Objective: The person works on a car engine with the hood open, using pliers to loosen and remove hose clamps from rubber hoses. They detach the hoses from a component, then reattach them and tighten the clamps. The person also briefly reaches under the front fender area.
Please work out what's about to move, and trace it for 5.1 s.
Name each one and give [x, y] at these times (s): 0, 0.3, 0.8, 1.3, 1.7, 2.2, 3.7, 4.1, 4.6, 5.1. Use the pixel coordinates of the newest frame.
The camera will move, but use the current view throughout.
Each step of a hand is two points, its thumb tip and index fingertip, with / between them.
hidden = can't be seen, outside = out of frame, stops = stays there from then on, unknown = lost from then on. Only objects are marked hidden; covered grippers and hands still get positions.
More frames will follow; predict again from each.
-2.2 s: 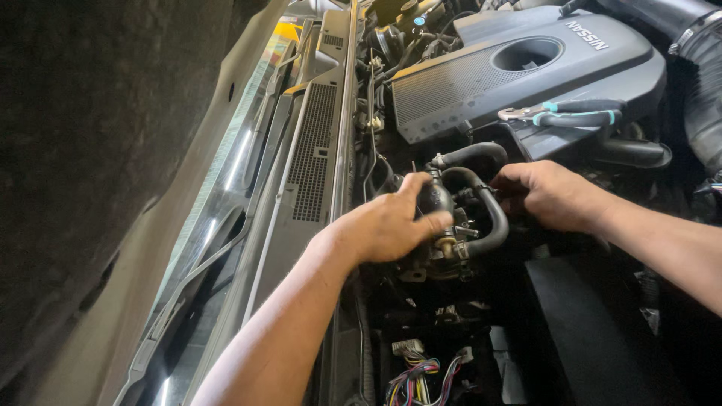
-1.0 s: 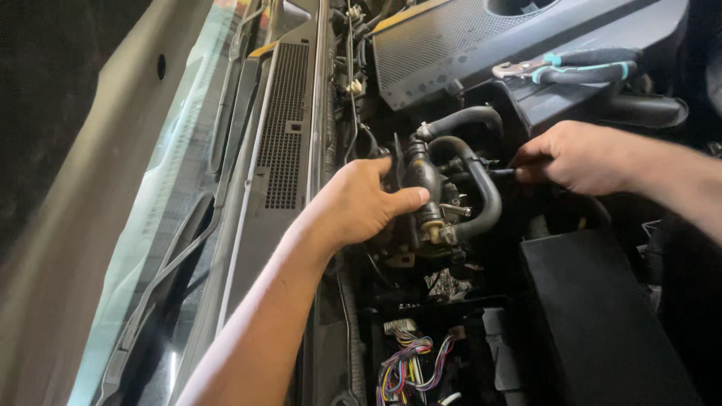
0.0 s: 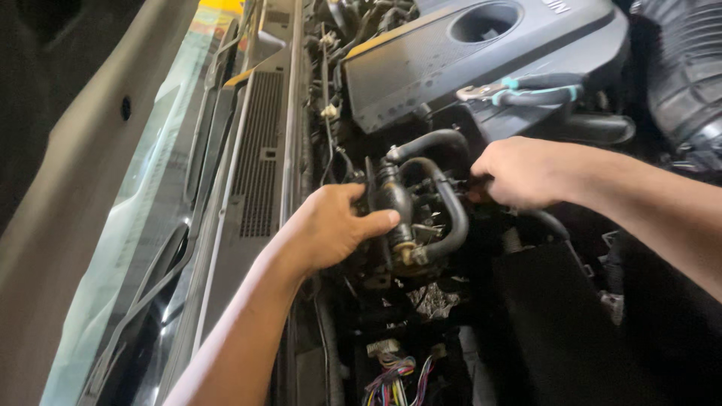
fuel primer bulb with bracket and curved hoses: [395, 205] [389, 197] [393, 194] [394, 184] [387, 183] [377, 174] [375, 162] [370, 157] [372, 156] [379, 179]
thin black rubber hose: [468, 184] [481, 189] [474, 163] [464, 144] [440, 163] stops
thick black rubber hose: [547, 222] [547, 222] [547, 222] [547, 222] [547, 222] [466, 200] [461, 186] [443, 190] [445, 192] [465, 203]
left hand: [396, 220]/[384, 209] [390, 213]/[383, 201] [394, 212]/[382, 203] [392, 199]/[372, 191] [386, 200]/[369, 195] [379, 187]/[374, 179] [377, 177]/[365, 180] [370, 174]/[362, 174] [371, 172]/[360, 177] [376, 199]/[352, 195]
right hand: [502, 189]/[486, 191] [555, 197]/[564, 210] [537, 178]/[536, 166] [548, 153]/[550, 144] [507, 155]/[508, 161] [491, 203]/[483, 191] [488, 183]/[483, 178] [453, 189]/[472, 175] [436, 191]/[456, 177] [488, 116]/[499, 48]

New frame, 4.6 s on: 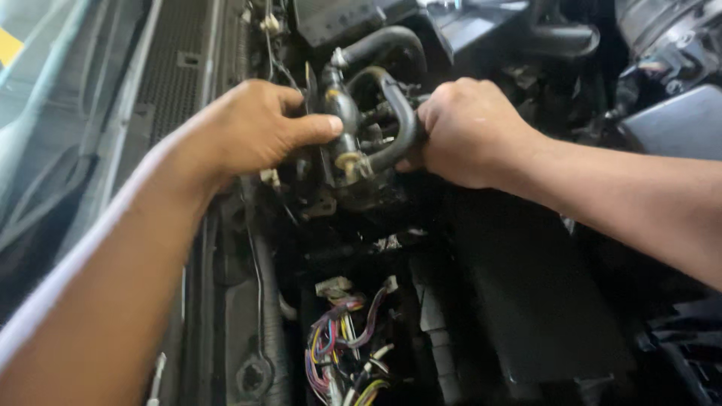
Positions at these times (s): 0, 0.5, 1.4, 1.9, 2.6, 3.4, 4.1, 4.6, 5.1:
teal-handled pliers: [481, 20] [481, 20] [482, 33] outside [457, 104] [445, 104] [447, 112] [450, 95] [444, 79]
fuel primer bulb with bracket and curved hoses: [341, 113] [345, 140] [330, 133] [300, 94] [313, 90] [317, 87] [327, 92] [333, 85] [337, 88]
thick black rubber hose: [415, 158] [440, 146] stops
left hand: [338, 129]/[325, 136] [339, 160]/[313, 155] [346, 224]/[359, 153] [303, 125]/[312, 97] [315, 125]/[301, 88] [318, 124]/[302, 85] [324, 130]/[307, 92] [327, 123]/[284, 103] [351, 120]/[336, 159]
right hand: [402, 162]/[423, 151] [464, 92]/[485, 23] [473, 87]/[496, 100] outside/[507, 18] [512, 126]/[495, 112] [483, 121]/[490, 113] [402, 108]/[387, 107] [503, 121]/[497, 111] [492, 107]/[480, 95]

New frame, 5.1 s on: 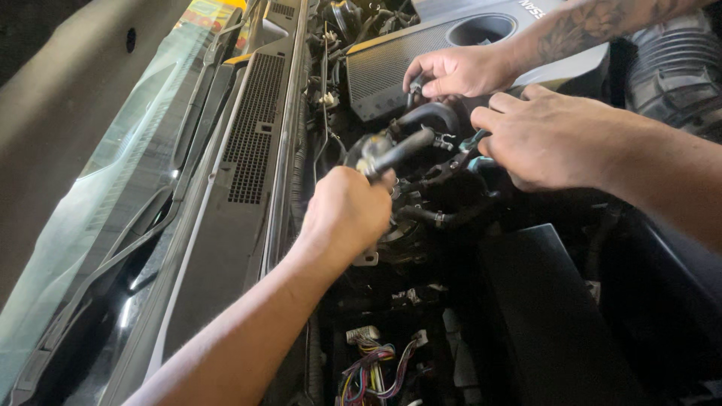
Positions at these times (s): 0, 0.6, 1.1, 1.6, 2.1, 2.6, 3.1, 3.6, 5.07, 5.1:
teal-handled pliers: [465, 156] [466, 151] [457, 147] [453, 154] [450, 151] [450, 150] [447, 144] [446, 146] [484, 159] [485, 159]
fuel primer bulb with bracket and curved hoses: [375, 151] [350, 121] stops
left hand: [385, 177]/[371, 209] [413, 191]/[400, 115] [415, 184]/[407, 149] [383, 176]/[402, 135] [382, 174]/[395, 130] [380, 170]/[391, 126] [384, 174]/[394, 131] [381, 171]/[392, 128] [409, 204]/[412, 180] [409, 203]/[412, 180]
right hand: [514, 167]/[503, 155] [518, 166]/[516, 155] [495, 139]/[500, 135] [482, 152]/[491, 150] [484, 151]/[496, 148] [469, 151]/[489, 151] [482, 145]/[490, 143] [474, 142]/[480, 139] [558, 196]/[553, 178] [560, 199]/[557, 179]

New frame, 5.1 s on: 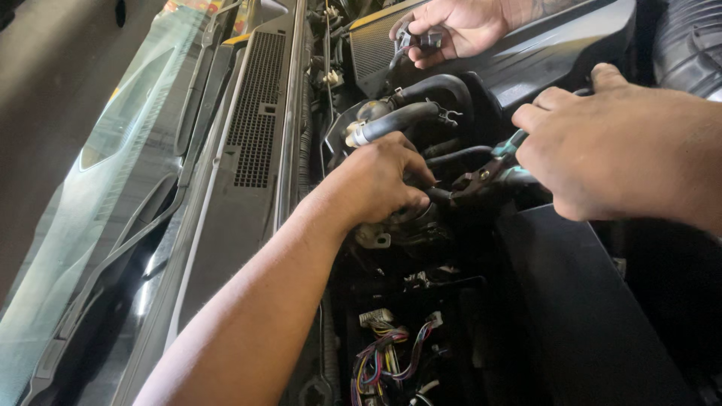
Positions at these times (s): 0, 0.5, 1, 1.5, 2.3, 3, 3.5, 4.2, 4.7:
teal-handled pliers: [504, 161] [509, 171] [496, 163] [492, 167] [487, 179] [479, 181] [474, 189] [474, 185] [475, 181]
metal spring hose clamp: [453, 198] [453, 198] [428, 183] [432, 183] [427, 186] [425, 189] [425, 187] stops
left hand: [424, 205]/[428, 182] [429, 207]/[429, 181] [453, 211]/[443, 183] [440, 211]/[442, 178] [441, 216]/[436, 184] [437, 217]/[420, 180] [419, 203]/[412, 185] [415, 207]/[416, 185] [418, 210]/[415, 182]
right hand: [584, 204]/[579, 183] [561, 189]/[585, 182] [550, 164]/[577, 176] [545, 184]/[556, 187] [552, 201]/[559, 206] [540, 199]/[544, 206] [514, 210]/[528, 211] [520, 212]/[527, 213] [521, 205]/[530, 204]

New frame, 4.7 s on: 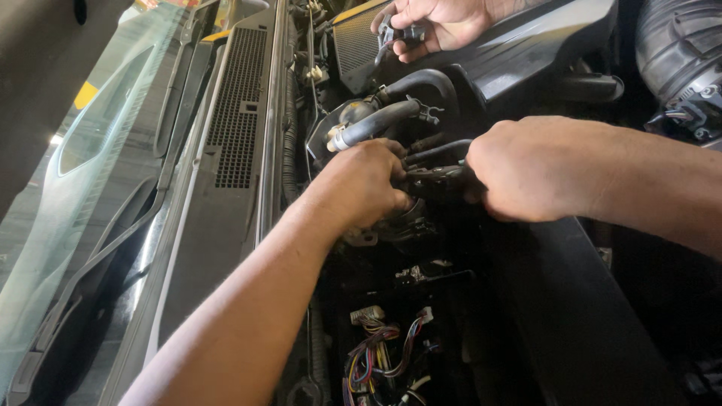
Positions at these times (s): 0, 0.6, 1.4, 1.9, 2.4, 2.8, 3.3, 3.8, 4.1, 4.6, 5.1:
teal-handled pliers: [458, 176] [462, 175] [457, 170] [456, 172] [513, 128] [525, 60] [519, 87] [517, 81] stops
fuel primer bulb with bracket and curved hoses: [355, 114] [355, 114] [355, 114] [355, 114] [355, 114] [355, 114] [357, 163] [358, 157] [355, 155] [343, 145] [343, 153]
metal spring hose clamp: [406, 180] [406, 181] [404, 182] [398, 184] [395, 226] stops
left hand: [405, 206]/[401, 178] [406, 201]/[397, 184] [406, 205]/[392, 193] [408, 207]/[391, 193] [390, 196]/[398, 184] [380, 225]/[384, 216] [347, 210]/[323, 190] [370, 190]/[348, 153] [371, 192]/[339, 177] [363, 168]/[335, 164] [368, 186]/[339, 179]
right hand: [507, 196]/[515, 194] [514, 197]/[517, 196] [521, 188]/[516, 189] [507, 188]/[512, 190] [513, 147]/[556, 153] [532, 88]/[570, 76] [530, 108]/[536, 76] [432, 170]/[418, 112] [422, 178]/[410, 126] [421, 154]/[413, 138] [422, 158]/[407, 143]

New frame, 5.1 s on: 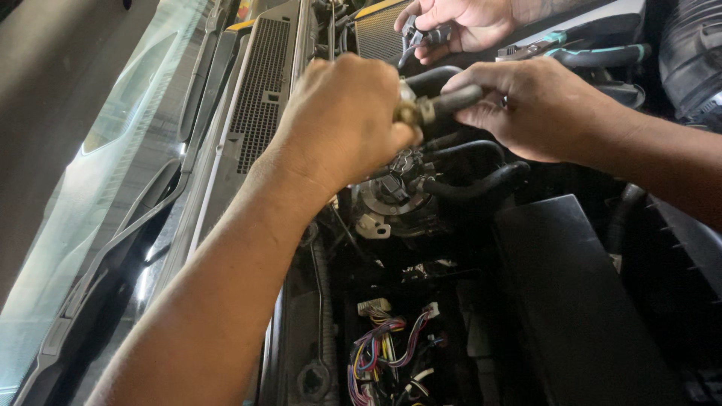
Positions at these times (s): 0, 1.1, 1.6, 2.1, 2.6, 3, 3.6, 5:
fuel primer bulb with bracket and curved hoses: [402, 97] [412, 135] [410, 137] [425, 137] [432, 134] [428, 137] [431, 132] [424, 175]
left hand: [414, 141]/[383, 131] [403, 164]/[396, 117] [399, 181]/[377, 98] [410, 183]/[385, 103] [413, 183]/[377, 90] [413, 189]/[376, 95] [417, 186]/[376, 91] [399, 187]/[371, 169]
right hand: [469, 120]/[453, 102] [483, 165]/[450, 139] [493, 170]/[446, 137] [556, 48]/[534, 54] [495, 112]/[499, 139] [492, 134]/[479, 135] [513, 137]/[492, 124] [456, 171]/[478, 162]

